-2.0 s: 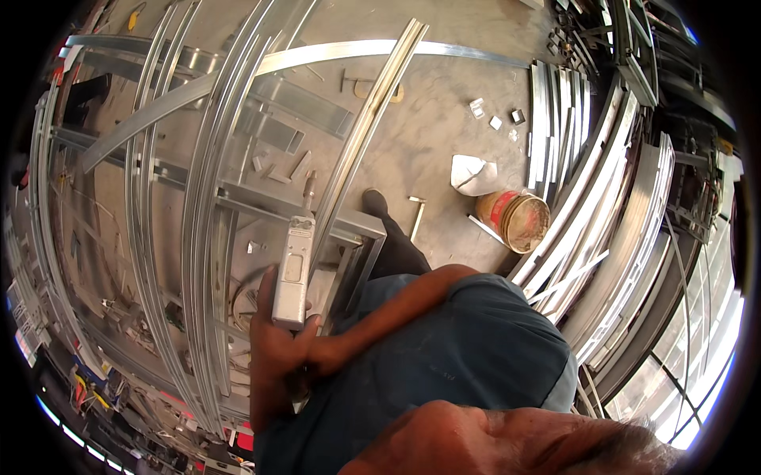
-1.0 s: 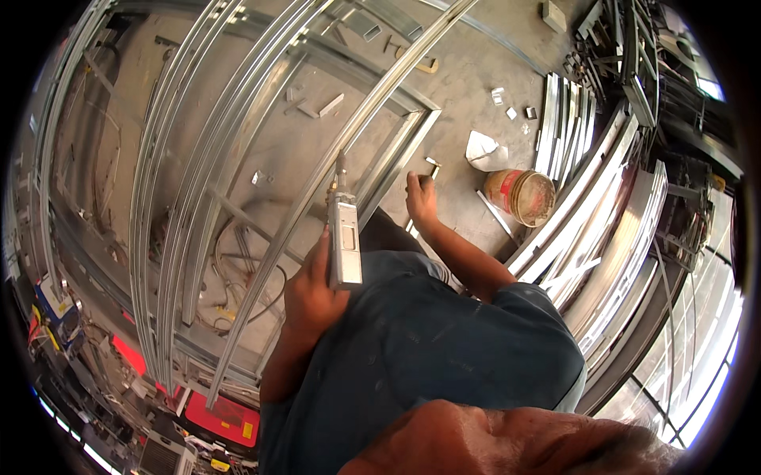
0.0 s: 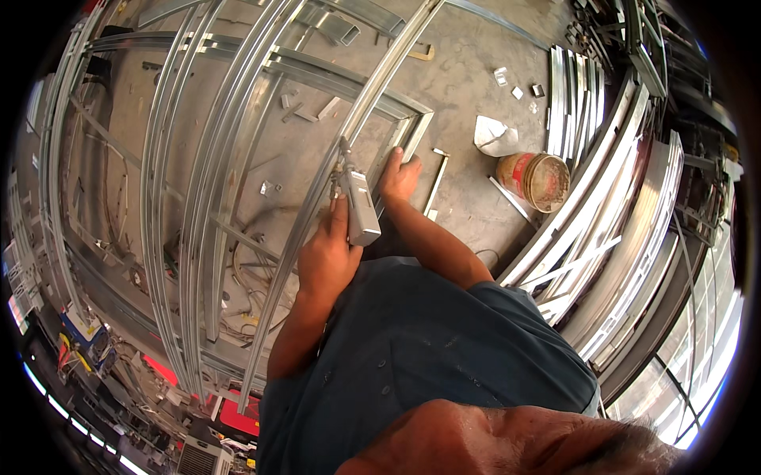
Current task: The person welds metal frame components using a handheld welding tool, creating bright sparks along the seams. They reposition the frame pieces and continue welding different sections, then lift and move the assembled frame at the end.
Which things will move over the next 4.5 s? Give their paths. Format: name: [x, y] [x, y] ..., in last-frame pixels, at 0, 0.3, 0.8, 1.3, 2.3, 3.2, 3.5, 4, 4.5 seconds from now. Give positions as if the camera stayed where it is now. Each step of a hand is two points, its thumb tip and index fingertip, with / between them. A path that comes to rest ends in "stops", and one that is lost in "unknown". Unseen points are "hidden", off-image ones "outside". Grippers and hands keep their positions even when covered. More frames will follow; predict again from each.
silver handheld laser welding gun: [359, 199] [359, 199] [360, 197] [358, 198] [354, 203] [241, 196] [251, 162] [273, 159] [279, 160]
left hand: [357, 241]/[339, 194] [357, 239]/[339, 194] [357, 239]/[340, 191] [359, 237]/[338, 192] [356, 243]/[335, 198] [252, 233]/[247, 208] [246, 187]/[256, 178] [266, 182]/[275, 174] [270, 182]/[278, 176]

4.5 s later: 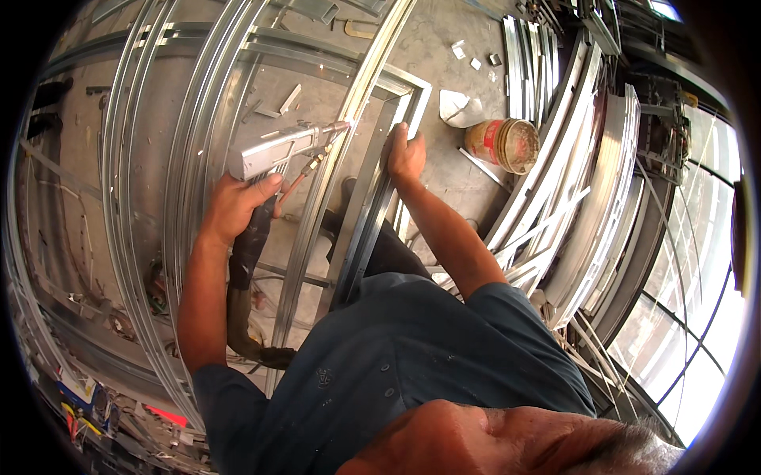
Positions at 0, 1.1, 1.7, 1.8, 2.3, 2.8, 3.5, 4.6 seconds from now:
silver handheld laser welding gun: [282, 151] [280, 159] [277, 162] [272, 170] [300, 273] [356, 343] [320, 355] [315, 357]
left hand: [276, 177]/[280, 170] [279, 185]/[281, 183] [279, 191]/[279, 177] [277, 198]/[277, 177] [317, 307]/[293, 272] [377, 364]/[335, 343] [331, 369]/[303, 356] [327, 371]/[298, 358]
right hand: [400, 125]/[409, 137] [402, 124]/[407, 133] [402, 124]/[410, 132] [401, 125]/[408, 135] [401, 123]/[408, 132] [403, 115]/[405, 129] [368, 195]/[383, 194] [368, 194]/[387, 191]

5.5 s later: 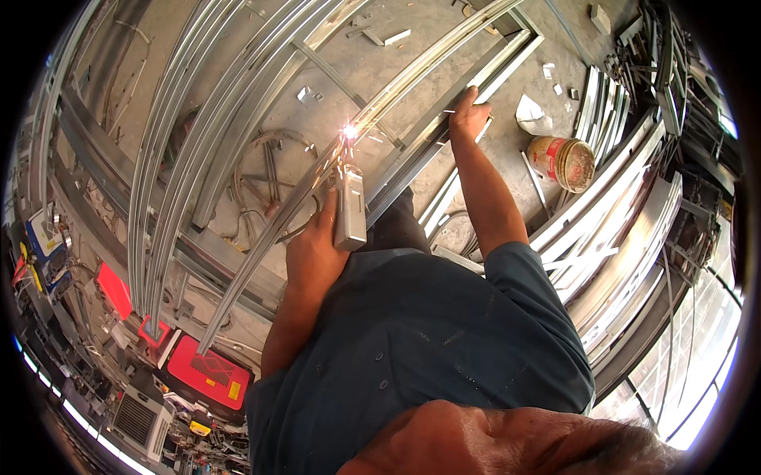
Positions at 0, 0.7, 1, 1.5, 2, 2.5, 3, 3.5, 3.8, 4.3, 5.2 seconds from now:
left hand: [349, 234]/[331, 188] [348, 238]/[329, 192] [353, 236]/[333, 191] [357, 243]/[331, 200] [362, 226]/[340, 189] [365, 230]/[341, 189] [350, 241]/[327, 201] [351, 233]/[329, 192] [355, 232]/[334, 191] [349, 243]/[326, 200] [352, 233]/[329, 192]
right hand: [470, 88]/[481, 104] [470, 88]/[479, 106] [468, 86]/[476, 99] [463, 86]/[474, 99] [464, 84]/[476, 94] [457, 85]/[467, 102] [460, 85]/[468, 96] [461, 85]/[466, 95] [461, 85]/[465, 95] [455, 87]/[467, 98] [459, 86]/[470, 99]

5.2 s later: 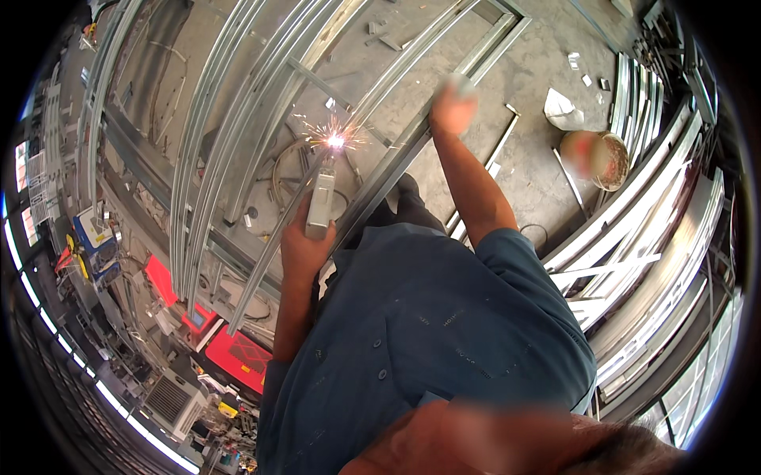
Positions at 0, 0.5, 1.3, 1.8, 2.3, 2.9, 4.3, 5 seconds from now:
silver handheld laser welding gun: [322, 196] [309, 209] [302, 158] [305, 170] [323, 176] [325, 178] [259, 126] [291, 143]
left hand: [332, 224]/[312, 190] [325, 236]/[305, 207] [307, 176]/[306, 177] [310, 192]/[307, 177] [325, 202]/[317, 169] [329, 207]/[314, 170] [259, 155]/[254, 136] [295, 169]/[288, 156]

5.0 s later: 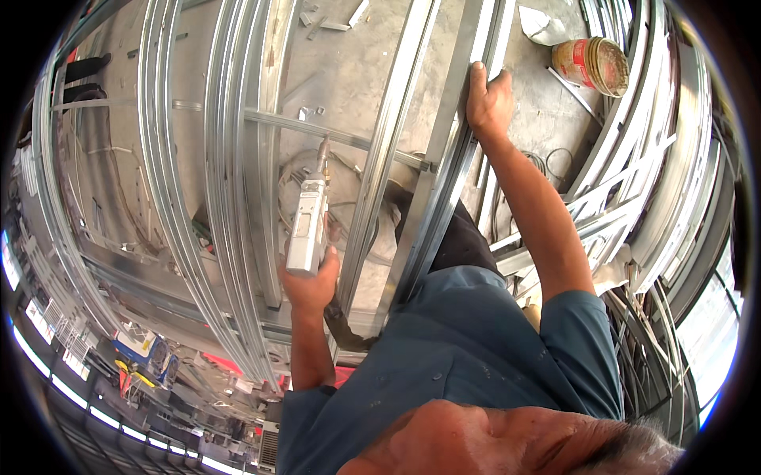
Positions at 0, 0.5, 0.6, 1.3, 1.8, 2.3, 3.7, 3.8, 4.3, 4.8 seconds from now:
silver handheld laser welding gun: [309, 220] [307, 219] [305, 220] [298, 209] [306, 198] [306, 194] [310, 205] [310, 206] [310, 211] [311, 215]
left hand: [332, 250]/[314, 236] [328, 251]/[311, 234] [324, 252]/[307, 233] [302, 256]/[296, 218] [312, 238]/[310, 202] [312, 236]/[309, 203] [316, 247]/[313, 215] [316, 247]/[313, 215] [317, 250]/[312, 219] [318, 253]/[312, 223]

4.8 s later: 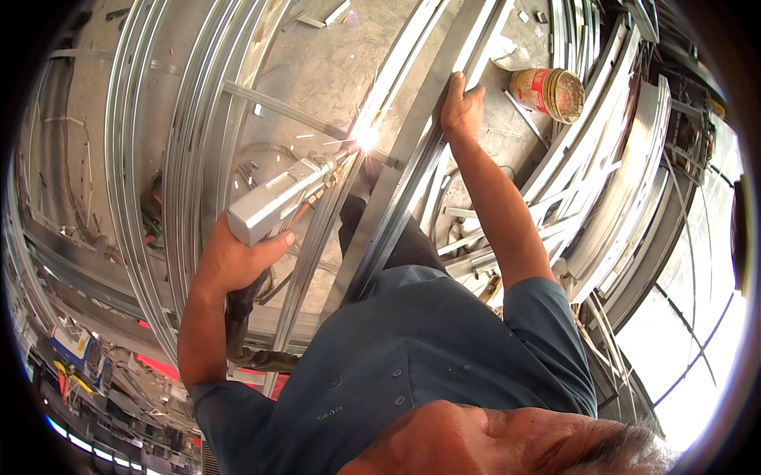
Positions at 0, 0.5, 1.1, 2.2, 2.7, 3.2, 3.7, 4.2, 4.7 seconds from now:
silver handheld laser welding gun: [283, 196] [284, 203] [290, 207] [331, 423] [327, 385] [312, 374] [309, 376] stops
left hand: [288, 237]/[281, 205] [289, 244]/[279, 215] [292, 251]/[285, 223] [352, 422]/[322, 426] [340, 396]/[311, 391] [316, 386]/[295, 377] stops
right hand: [456, 74]/[466, 89] [456, 74]/[467, 87] [456, 75]/[468, 88] [441, 82]/[445, 91] [379, 213]/[395, 199] [382, 213]/[399, 201] stops

